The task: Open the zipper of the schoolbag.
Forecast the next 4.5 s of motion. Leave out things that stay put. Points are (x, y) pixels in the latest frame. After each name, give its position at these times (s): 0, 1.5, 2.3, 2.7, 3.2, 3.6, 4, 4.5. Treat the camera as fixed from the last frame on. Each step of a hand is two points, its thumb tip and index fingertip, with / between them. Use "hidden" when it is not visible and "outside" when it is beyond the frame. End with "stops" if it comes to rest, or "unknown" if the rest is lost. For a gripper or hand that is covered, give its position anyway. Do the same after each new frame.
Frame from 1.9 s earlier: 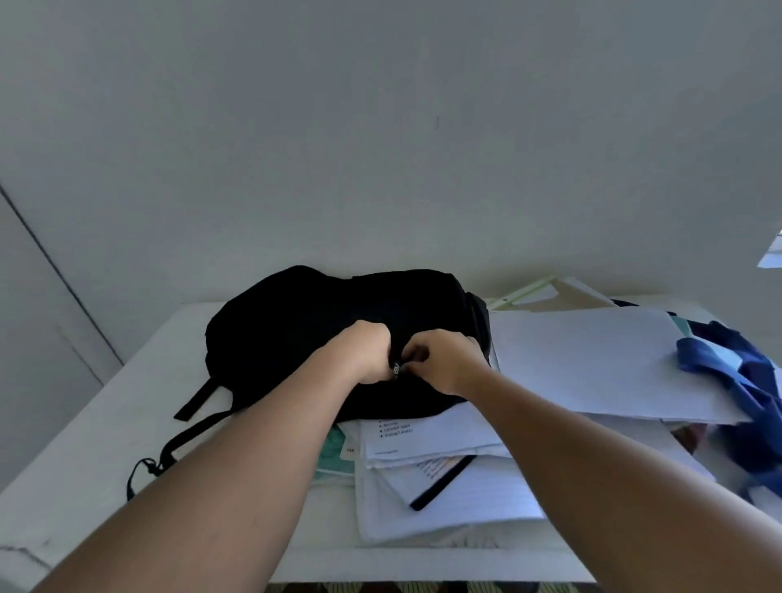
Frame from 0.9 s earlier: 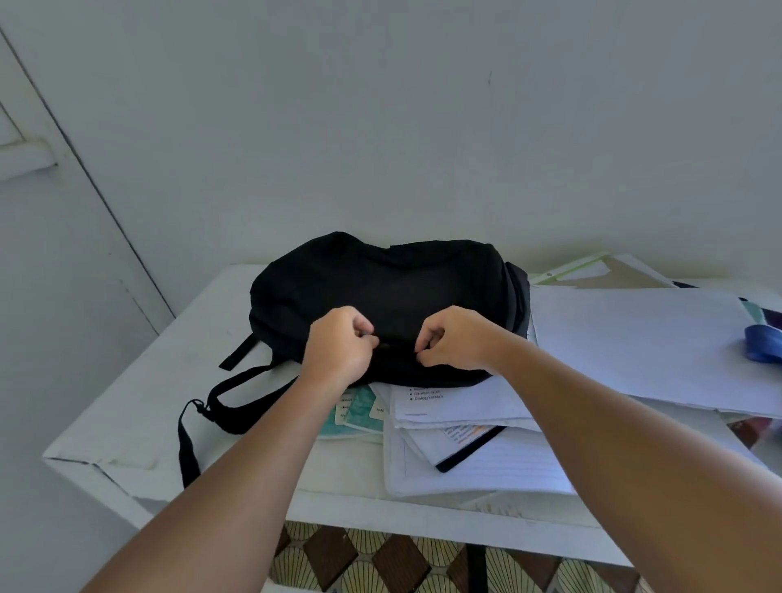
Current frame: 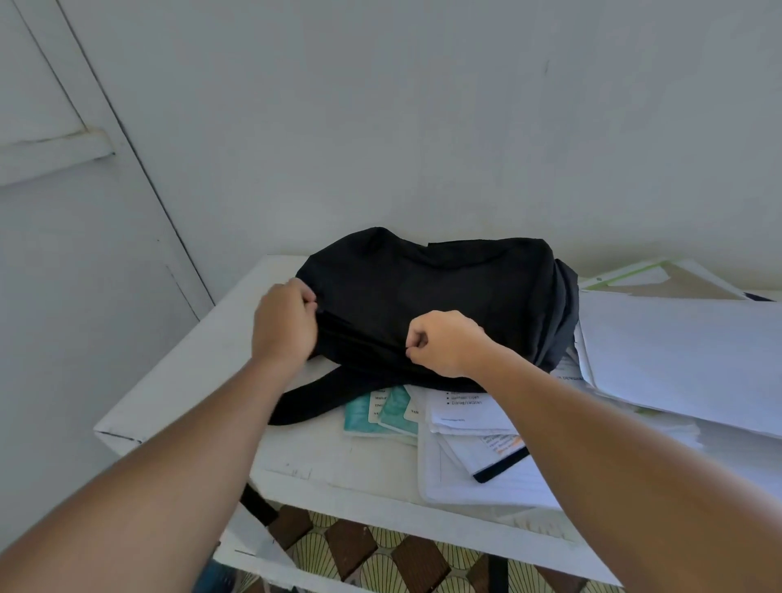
black backpack: (434, 303) (354, 306) (336, 321) (336, 325) (348, 324) (372, 336) (368, 331) (366, 341)
left hand: (309, 303)/(313, 301) (410, 346)/(394, 349) (422, 334)/(412, 332) (419, 334)/(413, 330) (412, 276)/(402, 301) (408, 280)/(405, 282) (410, 272)/(403, 281) (442, 308)/(425, 316)
right hand: (411, 351)/(413, 356) (434, 311)/(435, 322) (428, 283)/(418, 274) (431, 295)/(415, 280) (433, 269)/(429, 272) (443, 281)/(433, 287) (444, 288)/(434, 294) (452, 308)/(444, 311)

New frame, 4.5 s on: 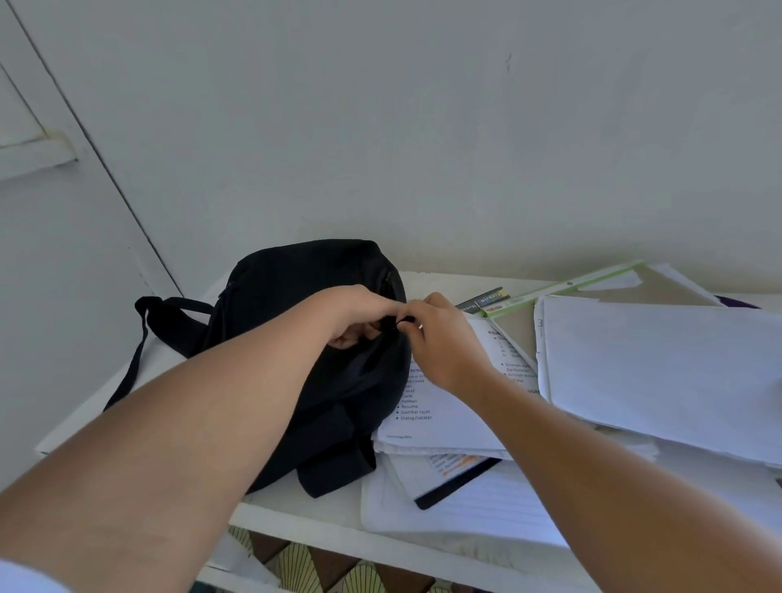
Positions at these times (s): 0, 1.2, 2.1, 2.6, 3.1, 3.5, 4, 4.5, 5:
black backpack: (318, 355) (288, 351) (296, 339) (295, 333) (301, 336) (297, 340) (298, 348) (310, 349) (310, 351)
left hand: (400, 319)/(382, 327) (375, 359)/(361, 377) (217, 426)/(216, 450) (160, 441)/(166, 453) (173, 411)/(175, 424) (174, 427)/(170, 441) (156, 430)/(157, 441) (175, 374)/(174, 383) (190, 347)/(177, 332)
right hand: (407, 319)/(400, 322) (386, 364)/(374, 361) (310, 381)/(306, 387) (267, 393)/(265, 390) (207, 438)/(217, 423) (210, 453)/(214, 444) (192, 447)/(195, 444) (221, 447)/(215, 418) (227, 444)/(224, 423)

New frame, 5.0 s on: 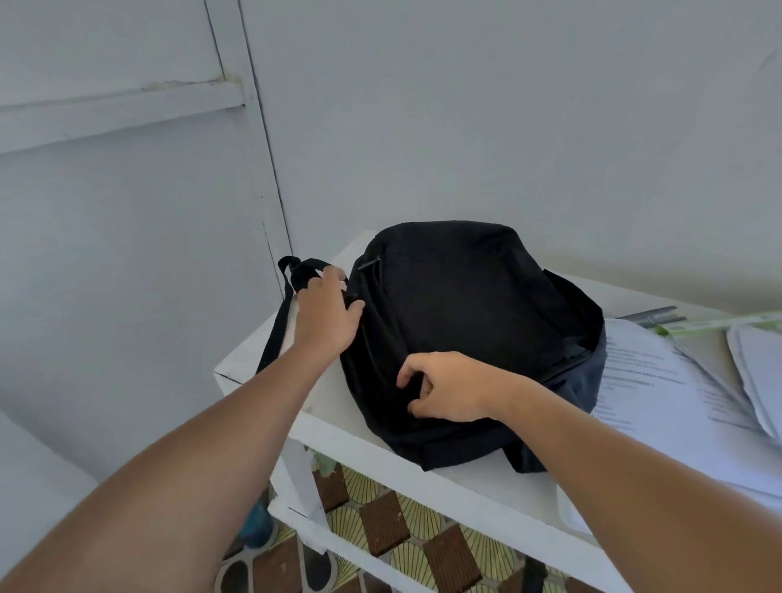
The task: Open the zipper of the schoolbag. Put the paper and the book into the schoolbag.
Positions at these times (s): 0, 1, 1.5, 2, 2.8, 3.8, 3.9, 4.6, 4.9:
black backpack: (470, 333) (537, 317) (568, 339) (532, 347) (592, 364) (664, 300) stops
stack of blank white paper: (760, 373) (760, 373) (760, 373) (760, 373) (760, 373) outside outside outside outside
left hand: (358, 305)/(346, 287) (577, 263)/(557, 275) (638, 311)/(653, 323) (433, 239)/(424, 229) (700, 279)/(700, 281) outside outside outside outside
right hand: (407, 406)/(399, 386) (651, 252)/(616, 250) (689, 270)/(681, 271) (536, 282)/(545, 270) (736, 287)/(726, 275) outside outside outside outside

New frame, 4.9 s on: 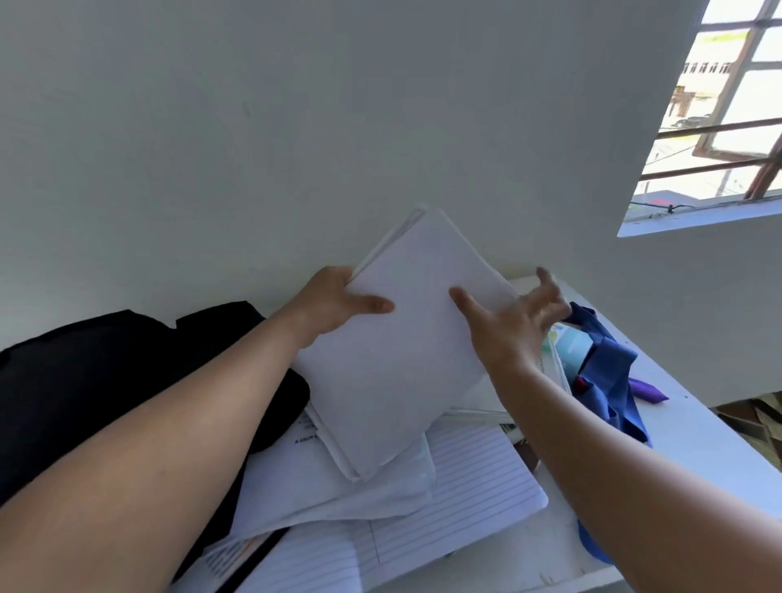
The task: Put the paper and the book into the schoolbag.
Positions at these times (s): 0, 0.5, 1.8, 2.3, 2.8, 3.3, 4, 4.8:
stack of blank white paper: (397, 336) (366, 272) (497, 285) (465, 355) (415, 388) (416, 384) (418, 321) (458, 251)
clear folder with green spine: (412, 295) (412, 295) (388, 362) (371, 387) (400, 382) (402, 375) (402, 303) (450, 232)
left hand: (393, 309)/(381, 296) (329, 247)/(320, 235) (460, 395)/(434, 394) (311, 269)/(303, 277) (443, 332)/(430, 355) (380, 366)/(336, 312) (360, 317)/(357, 295) (374, 309)/(310, 340)
right hand: (454, 288)/(530, 268) (410, 268)/(413, 267) (491, 305)/(488, 306) (479, 357)/(490, 350) (464, 340)/(468, 347) (481, 331)/(515, 352) (453, 303)/(471, 313) (456, 267)/(467, 269)

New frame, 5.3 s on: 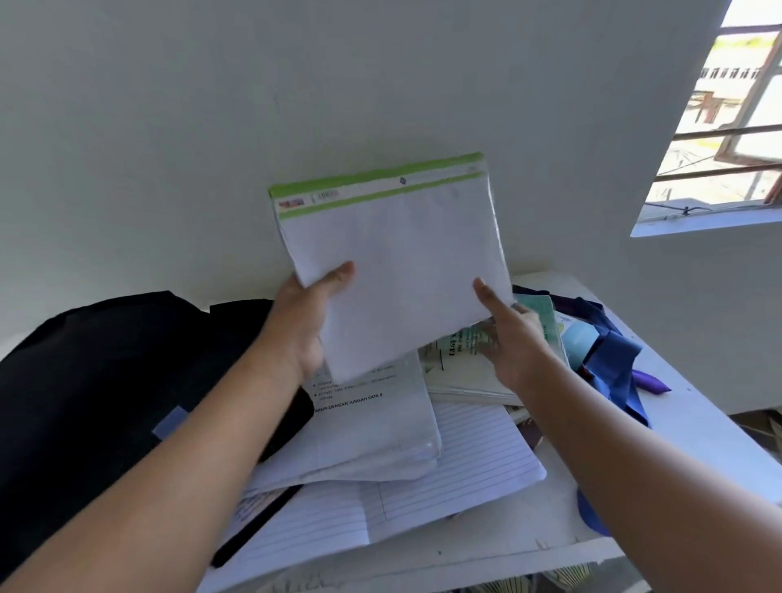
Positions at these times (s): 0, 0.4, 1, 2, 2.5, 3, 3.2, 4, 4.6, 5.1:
black backpack: (128, 410) (128, 410) (128, 410) (27, 469) outside (0, 467) outside (74, 385) stops
stack of blank white paper: (397, 275) (356, 332) (242, 399) outside outside (15, 422) (5, 435) (145, 416) stops
clear folder with green spine: (393, 263) (358, 323) (228, 404) outside outside outside outside (154, 412) stops
stack of printed sheets: (360, 428) (360, 428) (360, 428) (360, 428) (360, 428) (360, 428) (360, 428) (334, 419) (327, 401) (322, 389)
left hand: (356, 273)/(349, 261) (299, 280)/(299, 269) (206, 332)/(175, 318) (28, 390)/(59, 364) outside/(28, 349) (24, 369)/(69, 360) (104, 343)/(127, 324) (348, 408)/(341, 363) (353, 385)/(331, 315) (348, 338)/(355, 293)
right hand: (467, 273)/(489, 294) (453, 329)/(441, 324) (343, 347)/(348, 347) (214, 353)/(206, 343) (179, 348)/(177, 338) (108, 396)/(156, 387) (162, 361)/(180, 356) (377, 368)/(426, 346) (382, 369)/(393, 341) (417, 312)/(402, 300)

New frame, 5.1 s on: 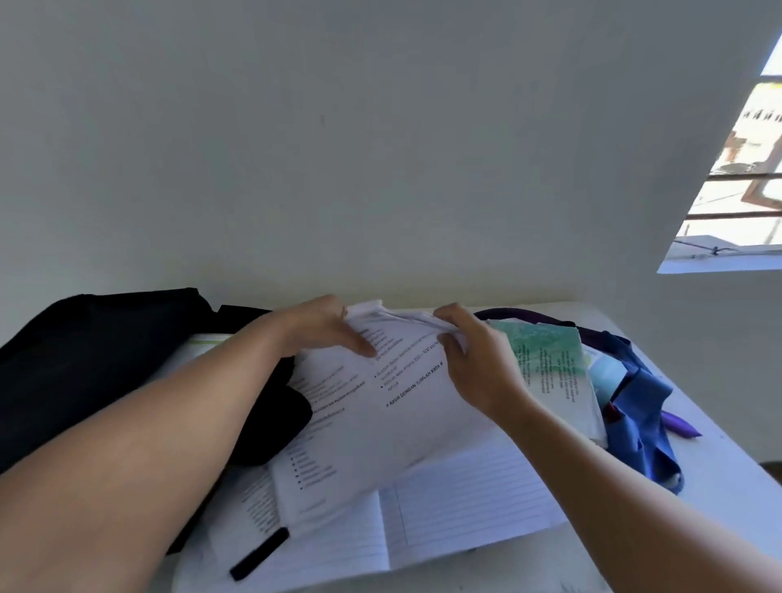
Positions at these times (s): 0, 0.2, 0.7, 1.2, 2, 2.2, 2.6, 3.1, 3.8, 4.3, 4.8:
stack of printed sheets: (373, 410) (398, 386) (459, 269) (467, 279) (499, 328) (506, 329) (547, 313) (543, 353) (448, 431) (462, 444) (450, 416)
clear folder with black spine: (250, 520) (250, 520) (250, 520) (250, 520) (343, 402) (342, 397) (407, 447) (405, 424) (423, 424) (423, 416) (407, 374)
left hand: (378, 356)/(385, 311) (393, 332)/(396, 313) (393, 257)/(381, 241) (402, 288)/(384, 268) (373, 445)/(372, 425) (365, 436)/(377, 417) (432, 336)/(432, 339) (368, 284)/(377, 289) (460, 325)/(451, 333) (402, 377)/(363, 367) (373, 363)/(373, 345)
right hand: (448, 335)/(433, 322) (463, 312)/(481, 277) (464, 276)/(466, 276) (459, 302)/(462, 295) (478, 331)/(485, 328) (479, 333)/(480, 332) (504, 316)/(502, 312) (517, 353)/(524, 348) (476, 393)/(463, 399) (476, 359)/(464, 391) (455, 355)/(483, 353)

